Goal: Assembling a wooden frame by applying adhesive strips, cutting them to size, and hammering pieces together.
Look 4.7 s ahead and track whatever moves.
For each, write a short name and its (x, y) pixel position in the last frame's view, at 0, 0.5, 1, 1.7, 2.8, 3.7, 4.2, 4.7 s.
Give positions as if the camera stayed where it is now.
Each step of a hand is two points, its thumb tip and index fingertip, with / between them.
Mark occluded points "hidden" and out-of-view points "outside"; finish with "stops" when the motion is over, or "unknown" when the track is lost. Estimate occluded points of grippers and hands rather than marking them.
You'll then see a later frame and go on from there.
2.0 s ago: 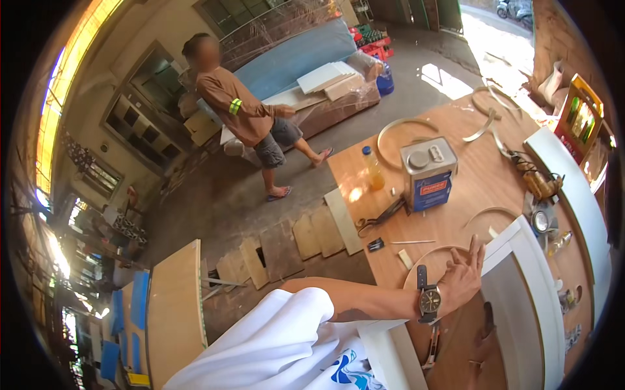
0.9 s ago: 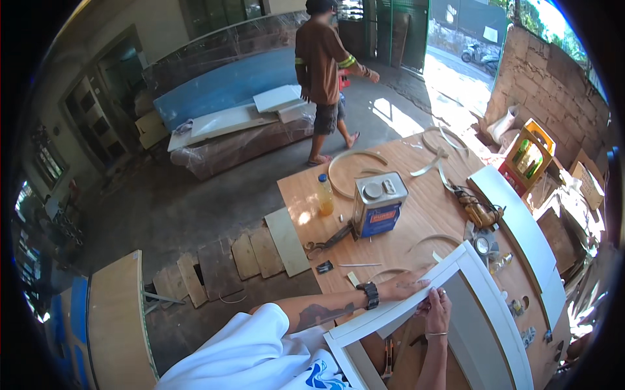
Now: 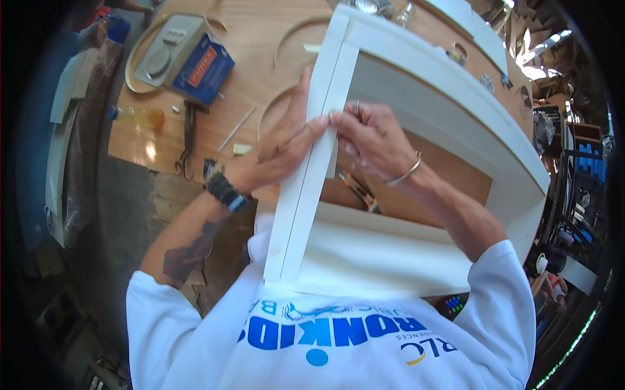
left hand: (325, 119)/(311, 69) (312, 146)/(299, 89) (304, 168)/(300, 110) (308, 178)/(300, 115) (334, 67)/(323, 25) (334, 76)/(320, 33) (348, 108)/(324, 36) (337, 103)/(329, 30)
right hand: (332, 117)/(338, 132) (322, 149)/(334, 173) (325, 149)/(339, 175) (327, 156)/(339, 184) (346, 58)/(348, 78) (340, 66)/(353, 93) (342, 66)/(353, 92) (358, 82)/(357, 109)

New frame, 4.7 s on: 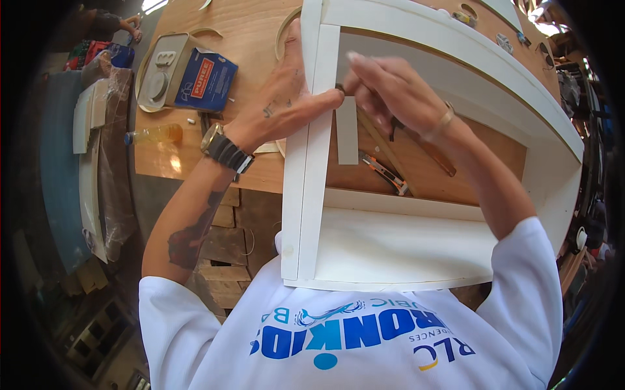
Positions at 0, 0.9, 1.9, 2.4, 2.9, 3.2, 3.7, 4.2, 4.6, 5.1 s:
white wooden cabinet frame: (449, 97) (467, 99) (474, 95) (474, 95) (474, 95) (474, 95) (474, 95) (450, 107) stops
left hand: (334, 91)/(307, 16) (356, 93)/(315, 10) (247, 223)/(250, 215) (253, 300)/(261, 292) (234, 327)/(240, 321) (195, 314)/(200, 310) (245, 243)/(257, 244) (314, 140)/(314, 163) (320, 151)/(317, 163) (324, 151)/(313, 172)
right hand: (350, 65)/(357, 94) (285, 159)/(349, 147) (318, 219)/(333, 183) (226, 287)/(205, 279) (213, 325)/(199, 314) (223, 320)/(211, 308) (380, 259)/(385, 239) (352, 148)/(350, 160) (345, 161)/(348, 180) (346, 165)/(349, 184)

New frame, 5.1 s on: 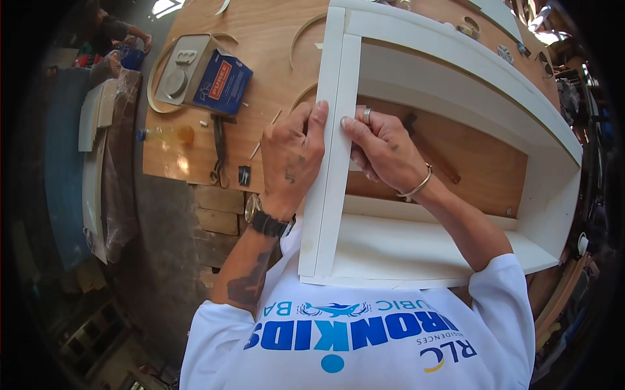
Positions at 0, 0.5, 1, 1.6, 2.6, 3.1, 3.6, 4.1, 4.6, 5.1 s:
left hand: (324, 108)/(313, 134) (321, 21)/(303, 55) (334, 13)/(327, 32) (337, 12)/(328, 29) (335, 28)/(326, 24) (328, 27)/(322, 12) (325, 21)/(319, 41) (330, 24)/(327, 41) (331, 23)/(325, 39) (343, 24)/(323, 24)
right hand: (347, 122)/(351, 143) (357, 84)/(362, 109) (350, 66)/(354, 82) (350, 65)/(353, 81) (347, 63)/(354, 80) (345, 64)/(354, 80) (346, 62)/(350, 79) (350, 64)/(352, 81) (349, 64)/(354, 81) (352, 72)/(355, 91)

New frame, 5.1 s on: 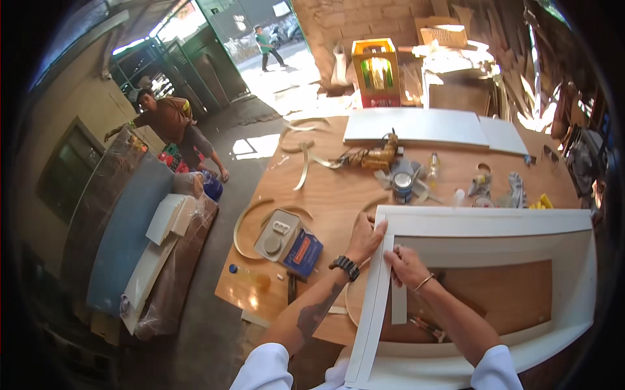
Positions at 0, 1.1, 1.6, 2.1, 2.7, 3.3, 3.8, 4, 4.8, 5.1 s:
white wooden cabinet frame: (474, 255) (467, 254) (460, 252) (468, 253) (464, 241) (452, 226) stops
left hand: (383, 220)/(372, 218) (374, 209)/(372, 218) (380, 210)/(373, 217) (369, 206)/(373, 218) (382, 213)/(392, 205) (379, 216)/(392, 213) stops
right hand: (388, 254)/(391, 266) (390, 241)/(390, 249) (392, 239)/(390, 246) (392, 237)/(390, 245) (382, 229)/(414, 207) (381, 232)/(409, 209) unknown

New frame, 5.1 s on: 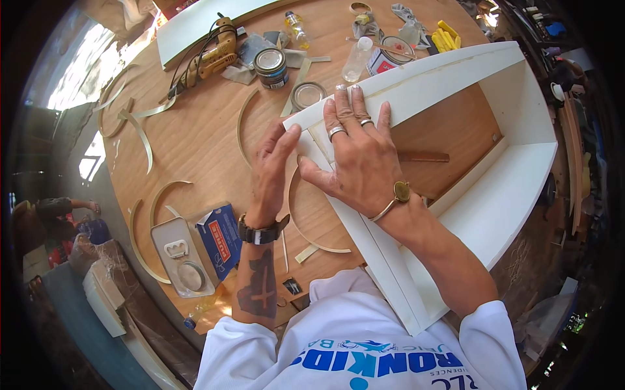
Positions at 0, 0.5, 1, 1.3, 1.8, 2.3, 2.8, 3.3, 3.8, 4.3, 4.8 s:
white wooden cabinet frame: (415, 96) (413, 91) (414, 94) (418, 95) (412, 98) (410, 89) (404, 89) (414, 88) (425, 94) (440, 123) (394, 248)
left hand: (295, 131)/(303, 119) (296, 144)/(301, 119) (305, 142)/(306, 116) (313, 137)/(310, 119) (312, 136)/(308, 119) (311, 162)/(307, 125) (311, 161)/(301, 125) (307, 151)/(300, 124) (294, 148)/(299, 167) (296, 140)/(299, 158) (292, 126)/(296, 140)
right hand: (309, 159)/(332, 101) (309, 162)/(332, 104) (311, 157)/(333, 102) (311, 159)/(335, 99) (315, 174)/(332, 106) (338, 162)/(335, 107) (329, 154)/(323, 101) (330, 105)/(325, 98) (327, 91)/(339, 97) (352, 132)/(349, 113) (396, 313)/(417, 281)

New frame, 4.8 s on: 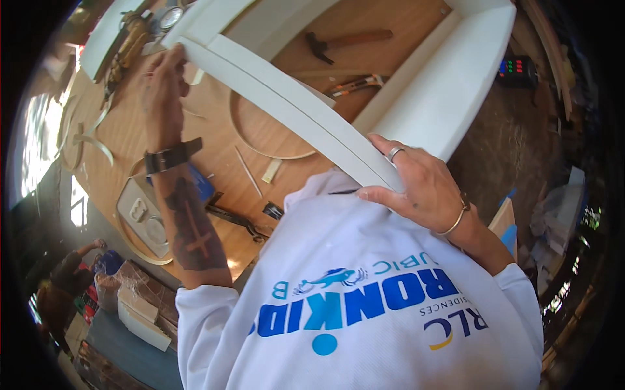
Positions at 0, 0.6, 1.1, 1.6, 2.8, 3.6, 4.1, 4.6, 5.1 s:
white wooden cabinet frame: (322, 107) (340, 131) (325, 120) (338, 131) (373, 38) (337, 50) (345, 40) (347, 25) (342, 22)
left hand: (174, 46)/(185, 55) (179, 47)/(185, 58) (334, 153)/(320, 164) (366, 187)/(361, 204) (371, 191)/(374, 208) (343, 187)/(346, 208) (343, 187)/(344, 207) (329, 168)/(326, 182) (319, 161)/(289, 154)
right hand: (366, 192)/(380, 146) (383, 198)/(395, 167) (391, 199)/(395, 176) (393, 201)/(392, 173) (396, 188)/(394, 178) (361, 175)/(375, 169) (360, 178)/(373, 171) (367, 180)/(376, 174) (365, 180)/(377, 175)

